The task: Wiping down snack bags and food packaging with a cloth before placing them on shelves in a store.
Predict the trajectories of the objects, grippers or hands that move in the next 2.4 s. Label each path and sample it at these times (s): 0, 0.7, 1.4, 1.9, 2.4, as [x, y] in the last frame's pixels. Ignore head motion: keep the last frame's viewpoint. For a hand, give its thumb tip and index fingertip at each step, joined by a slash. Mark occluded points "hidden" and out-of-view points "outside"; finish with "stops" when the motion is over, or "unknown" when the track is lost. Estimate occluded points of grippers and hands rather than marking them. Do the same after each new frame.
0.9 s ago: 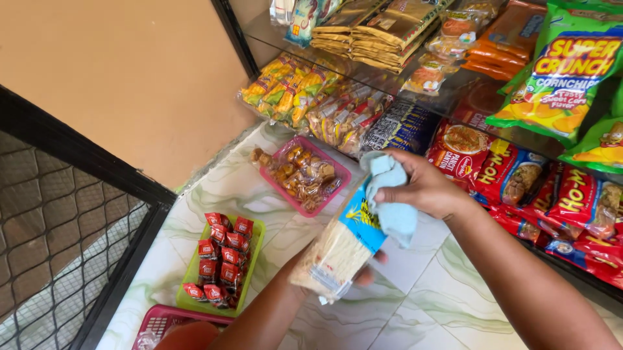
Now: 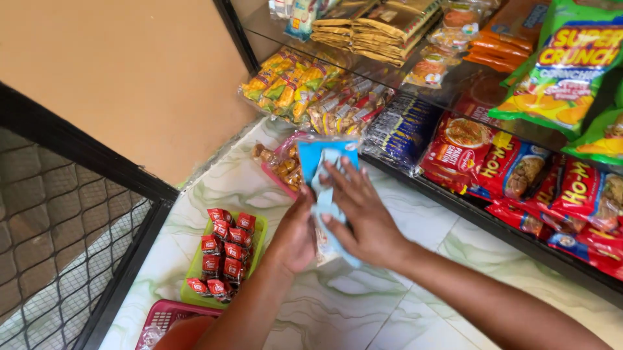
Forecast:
blue and clear noodle packet: [327, 199] [321, 203] [298, 194] [350, 215] [354, 215]
light blue cloth: [333, 207] [325, 220] [334, 208] [394, 181] [402, 187]
left hand: [303, 187]/[330, 179] [296, 190]/[334, 178] [297, 181]/[314, 179] [350, 215]/[355, 202] [357, 218]/[351, 190]
right hand: [325, 214]/[322, 179] [319, 225]/[318, 190] [320, 207]/[321, 183] [381, 160]/[375, 153] [386, 168]/[386, 160]

